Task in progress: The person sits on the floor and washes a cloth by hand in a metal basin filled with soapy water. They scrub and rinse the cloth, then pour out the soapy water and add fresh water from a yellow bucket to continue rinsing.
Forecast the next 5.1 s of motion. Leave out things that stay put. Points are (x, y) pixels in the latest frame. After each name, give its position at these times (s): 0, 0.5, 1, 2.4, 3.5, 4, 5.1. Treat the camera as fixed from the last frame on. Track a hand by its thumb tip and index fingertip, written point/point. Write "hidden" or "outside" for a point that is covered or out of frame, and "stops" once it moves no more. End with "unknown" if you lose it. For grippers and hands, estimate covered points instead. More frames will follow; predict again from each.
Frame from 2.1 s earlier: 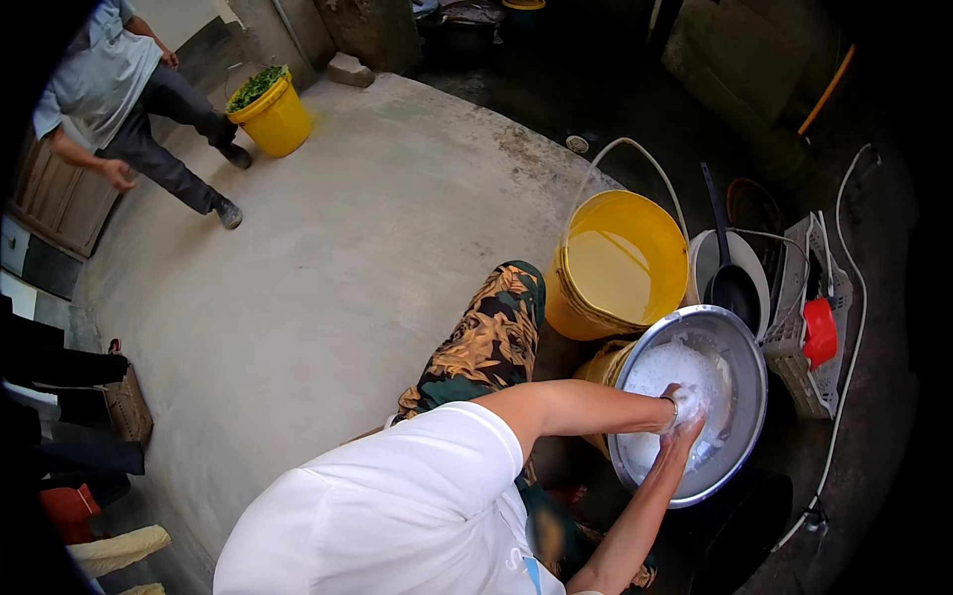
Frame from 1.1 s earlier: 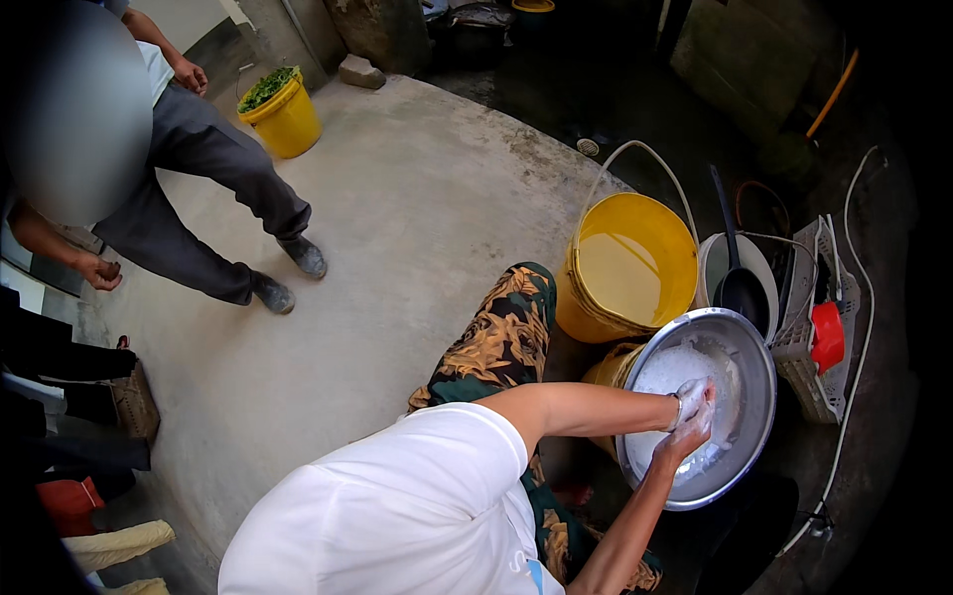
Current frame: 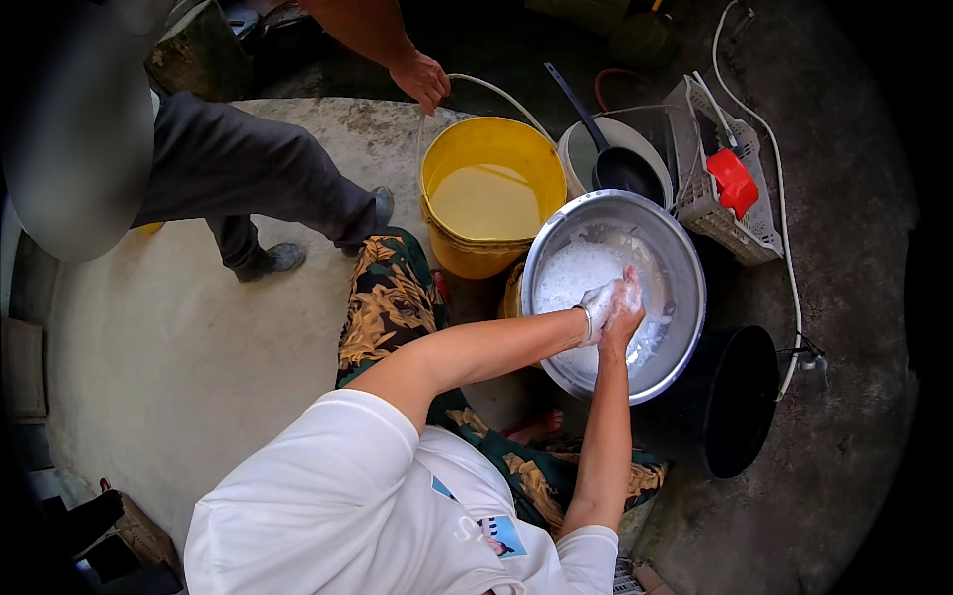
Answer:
small soapy beige cloth: (621, 297) (616, 286) (610, 300) (613, 289) (604, 299) (605, 302) (590, 289)
left hand: (621, 280)/(634, 292) (624, 271)/(632, 280) (618, 282)/(628, 284) (614, 277)/(621, 275) (610, 273)/(619, 272) (614, 280)/(629, 278) (607, 270)/(618, 268)
right hand: (633, 281)/(632, 271) (625, 279)/(633, 265) (616, 290)/(622, 276) (617, 285)/(622, 268) (619, 294)/(630, 275) (626, 292)/(630, 278) (601, 295)/(611, 276)

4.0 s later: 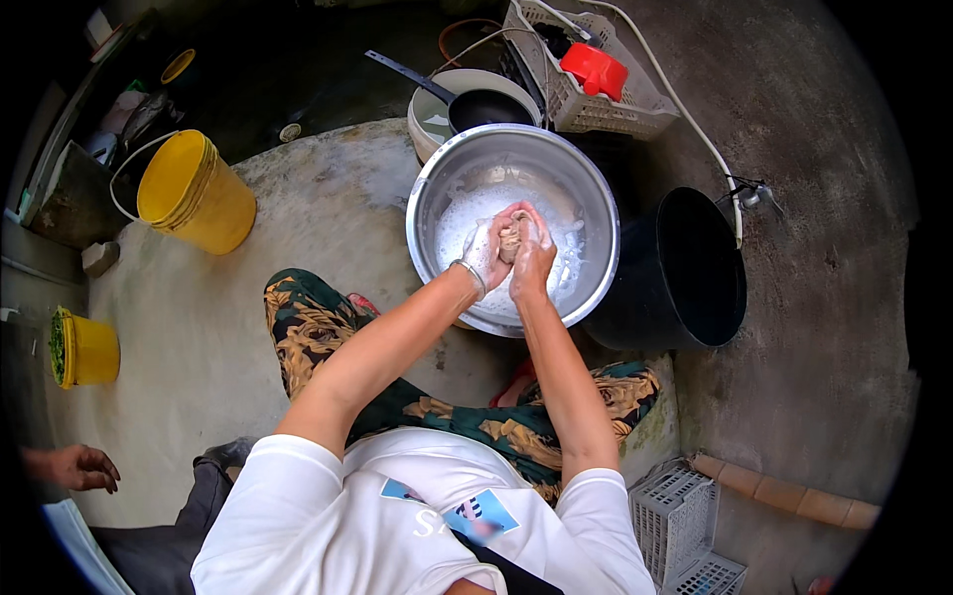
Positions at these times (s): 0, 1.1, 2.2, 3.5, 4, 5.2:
small soapy beige cloth: (511, 239) (491, 235) (500, 242) (519, 220) (542, 231) (528, 223)
left hand: (510, 216)/(525, 207) (499, 209)/(511, 203) (495, 214)/(521, 210) (532, 217)/(543, 212) (541, 220)/(551, 213) (527, 205)/(536, 205)
right hand: (524, 220)/(523, 206) (502, 236)/(503, 213) (509, 226)/(507, 206) (526, 216)/(528, 199) (524, 225)/(522, 206) (504, 214)/(507, 194)

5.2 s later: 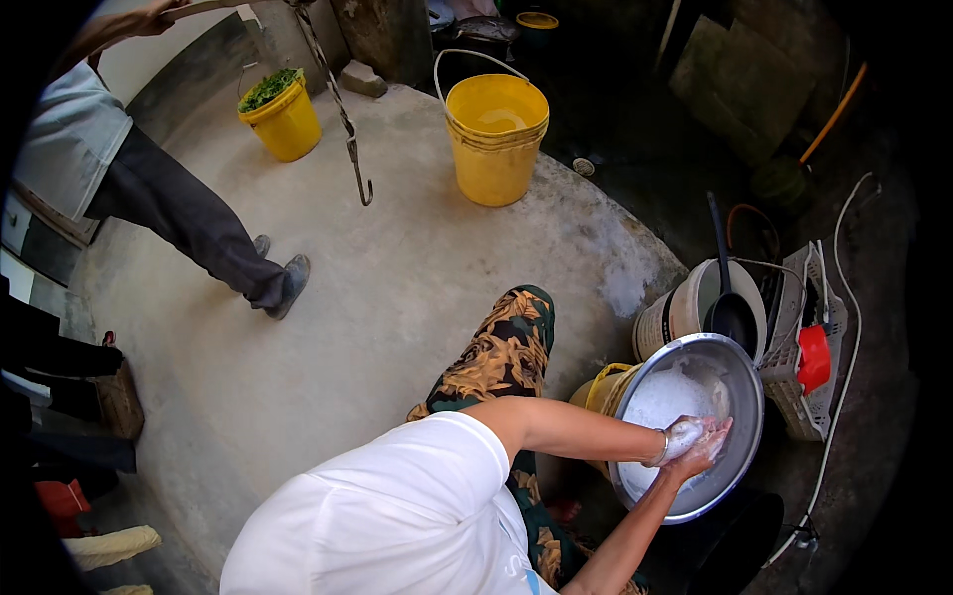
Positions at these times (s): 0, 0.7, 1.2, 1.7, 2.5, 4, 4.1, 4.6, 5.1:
small soapy beige cloth: (700, 437) (689, 427) (689, 439) (684, 431) (678, 434) (678, 439) (674, 430) (671, 434) (662, 438)
left hand: (708, 424)/(712, 429) (703, 425)/(704, 431) (699, 427)/(697, 431) (692, 418)/(695, 433) (689, 419)/(686, 431) (688, 431)/(694, 436) (687, 430)/(693, 435) (683, 426)/(687, 434) (675, 426)/(678, 436)
right hand: (702, 422)/(711, 409) (702, 427)/(712, 415) (693, 423)/(699, 410) (704, 429)/(705, 414) (694, 429)/(697, 426) (689, 424)/(692, 416) (685, 429)/(691, 417) (683, 429)/(688, 419) (674, 430)/(677, 420)

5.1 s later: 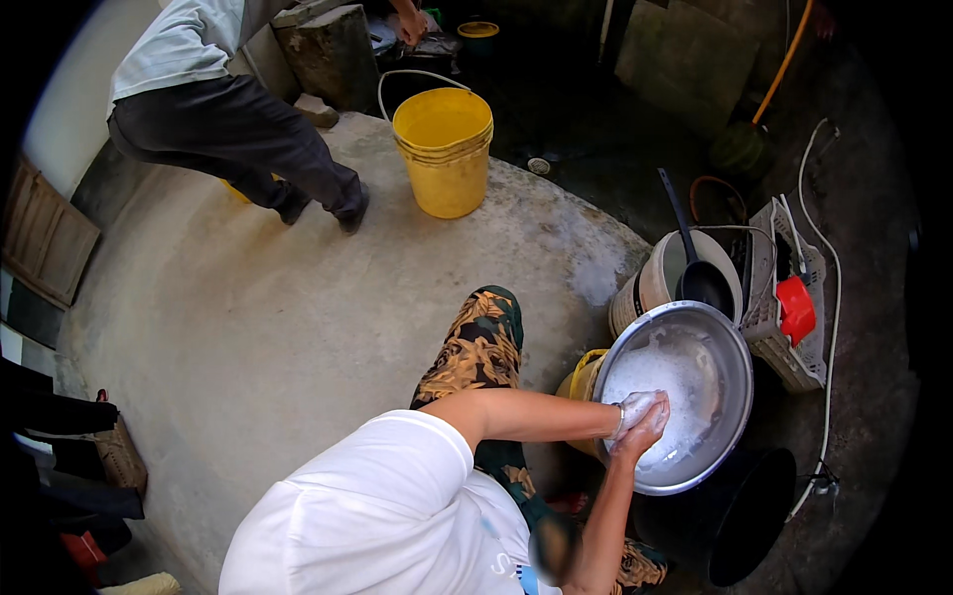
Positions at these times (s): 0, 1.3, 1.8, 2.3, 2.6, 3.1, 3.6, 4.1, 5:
left hand: (660, 399)/(665, 408) (670, 410)/(672, 422) (669, 415)/(675, 423) (671, 402)/(664, 419) (671, 394)/(661, 417) (666, 393)/(664, 413) (649, 380)/(644, 396) (644, 392)/(647, 406) (651, 392)/(652, 421)
right hand: (660, 404)/(662, 393) (665, 409)/(668, 402) (675, 416)/(682, 406) (675, 404)/(673, 401) (684, 398)/(675, 402) (676, 392)/(667, 399) (640, 418)/(643, 419) (645, 399)/(638, 406) (645, 406)/(640, 406)

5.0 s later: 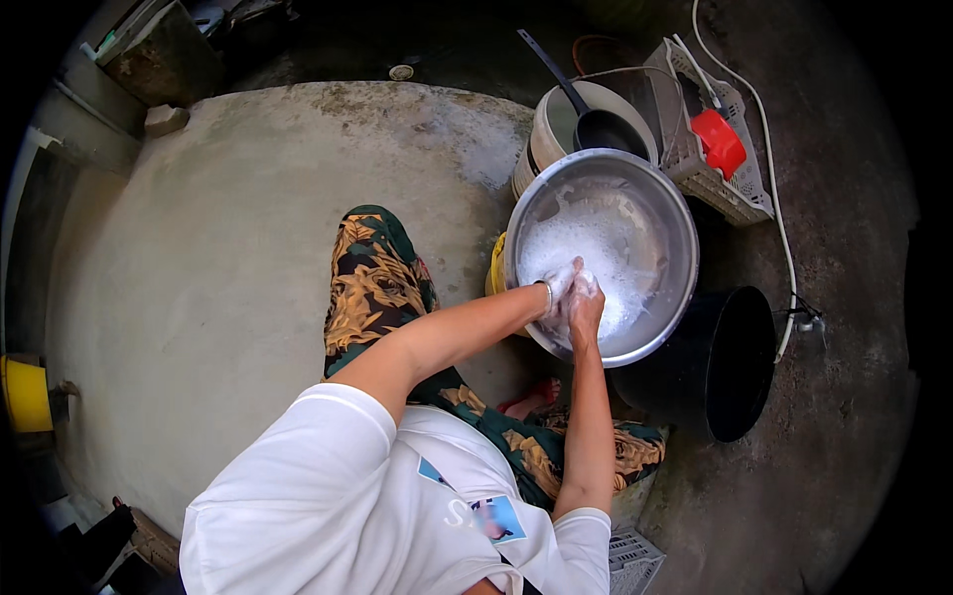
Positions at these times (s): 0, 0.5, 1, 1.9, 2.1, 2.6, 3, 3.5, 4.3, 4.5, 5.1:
small soapy beige cloth: (573, 286) (581, 283) (591, 285) (559, 281) (549, 260) (565, 281) (552, 262) (562, 284) (562, 280) (545, 275) (561, 283)
left hand: (579, 260)/(592, 289) (575, 259)/(574, 268) (577, 270)/(572, 275) (563, 252)/(575, 272) (558, 242)/(564, 260) (569, 261)/(581, 275) (561, 249)/(563, 262) (568, 260)/(579, 270) (564, 258)/(566, 268) stops
right hand: (578, 276)/(573, 278) (600, 274)/(585, 284) (616, 279)/(604, 279) (559, 275)/(560, 272) (554, 251)/(554, 255) (569, 296)/(584, 285) (555, 257)/(560, 256) (565, 294)/(576, 283) (569, 289)/(582, 275) (544, 274)/(552, 268) (584, 295)/(604, 284)

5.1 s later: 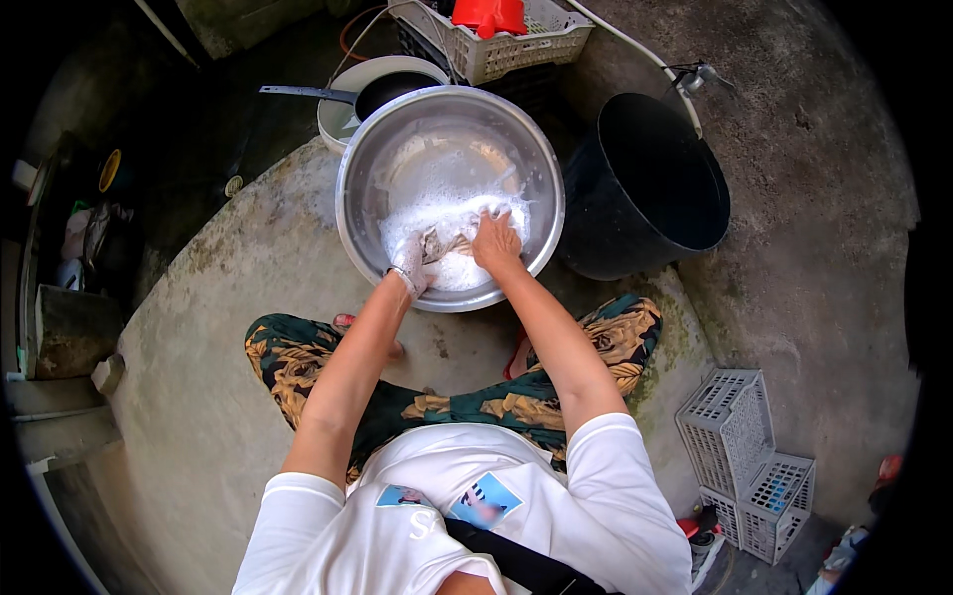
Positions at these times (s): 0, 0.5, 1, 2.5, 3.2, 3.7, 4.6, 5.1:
small soapy beige cloth: (448, 244) (426, 235) (448, 249) (451, 246) (445, 243) (408, 242) (424, 232) (435, 241)
right hand: (477, 236)/(487, 212) (419, 234)/(427, 225) (457, 247)/(458, 231) (485, 231)/(487, 215) (475, 218)/(479, 208) (399, 250)/(407, 233) (425, 239)/(436, 217) (440, 245)/(442, 228)

